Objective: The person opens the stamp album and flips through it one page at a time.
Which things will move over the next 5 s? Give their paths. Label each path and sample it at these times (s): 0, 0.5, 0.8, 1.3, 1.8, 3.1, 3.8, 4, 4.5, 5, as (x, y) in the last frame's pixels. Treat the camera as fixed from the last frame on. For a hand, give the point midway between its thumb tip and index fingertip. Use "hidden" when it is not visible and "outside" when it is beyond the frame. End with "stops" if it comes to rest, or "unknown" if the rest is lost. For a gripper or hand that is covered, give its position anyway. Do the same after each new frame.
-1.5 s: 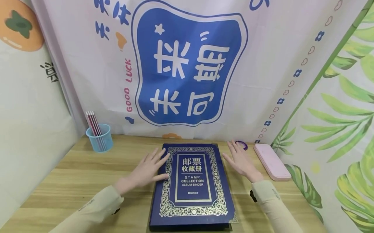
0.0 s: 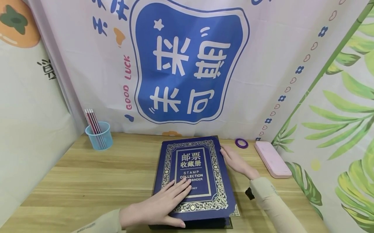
navy stamp album cover: (192, 177) (187, 170) (182, 168) (171, 166) (164, 166) (124, 170) (123, 183) (124, 185) (126, 188) (126, 188)
left hand: (184, 205) (177, 190) (174, 166) (182, 133) (175, 129) (109, 129) (91, 160) (92, 167) (98, 173) (134, 171)
right hand: (214, 146) (209, 132) (202, 125) (188, 117) (190, 126) (213, 175) (221, 175) (222, 176) (222, 175) (219, 165)

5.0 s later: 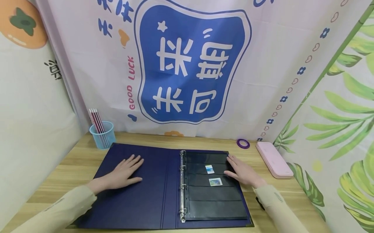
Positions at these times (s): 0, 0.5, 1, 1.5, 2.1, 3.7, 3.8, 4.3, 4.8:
black page with two blue stamps: (212, 184) (212, 184) (212, 184) (212, 184) (206, 182) (210, 178) (209, 176) (201, 171) (195, 169)
left hand: (137, 169) (164, 182) (169, 185) unknown
right hand: (221, 164) (217, 160) (217, 160) (217, 160) (216, 160) (224, 152) (222, 148) (209, 136) (199, 132)

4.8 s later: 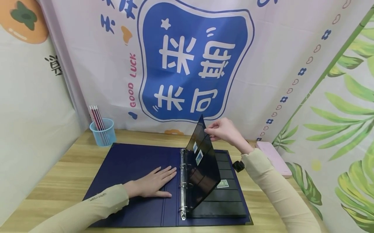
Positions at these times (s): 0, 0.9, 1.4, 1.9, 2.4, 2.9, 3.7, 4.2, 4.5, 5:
black page with two blue stamps: (200, 166) (193, 166) (188, 169) (172, 169) (155, 172) (150, 180) (152, 182) stops
black page with blue and green stamps: (222, 193) (222, 193) (222, 193) (222, 193) (222, 193) (222, 193) (222, 193) (222, 193) (222, 193) (216, 180)
right hand: (200, 131) (186, 127) (182, 128) (193, 134) (210, 153) (215, 159) (217, 162) stops

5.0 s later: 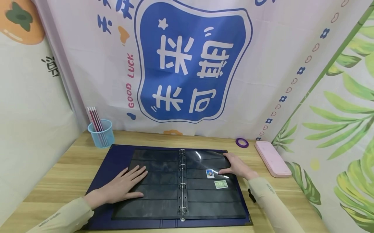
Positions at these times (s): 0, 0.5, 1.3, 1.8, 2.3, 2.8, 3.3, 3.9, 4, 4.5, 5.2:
black page with blue and green stamps: (212, 183) (212, 183) (211, 173) (205, 168) (198, 166) (195, 165) (192, 170) (176, 171) (172, 171) (154, 173) (149, 182)
right hand: (215, 162) (221, 158) (220, 141) (207, 127) (195, 123) (187, 121) (185, 121) (196, 134) (201, 140) (213, 155) (215, 161)

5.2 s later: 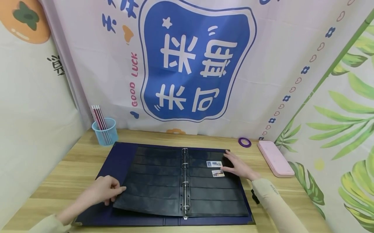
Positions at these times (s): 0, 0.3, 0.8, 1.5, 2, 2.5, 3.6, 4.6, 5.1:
black page with pale blue and brown stamps: (214, 182) (214, 182) (214, 182) (214, 182) (214, 181) (215, 181) (211, 168) (199, 165) (196, 166)
left hand: (116, 193) (117, 197) (125, 188) (144, 182) unknown
right hand: (217, 161) (218, 162) (216, 162) (216, 162) (216, 161) (217, 159) (218, 133) (192, 122) (187, 122)

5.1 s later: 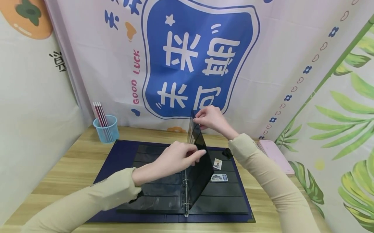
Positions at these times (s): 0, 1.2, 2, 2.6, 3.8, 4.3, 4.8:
black page with pale blue and brown stamps: (199, 164) (175, 166) (154, 175) (154, 178) stops
left hand: (196, 158) (156, 160) (119, 181) (116, 193) (144, 181) stops
right hand: (189, 120) (203, 135) (217, 155) (215, 160) unknown

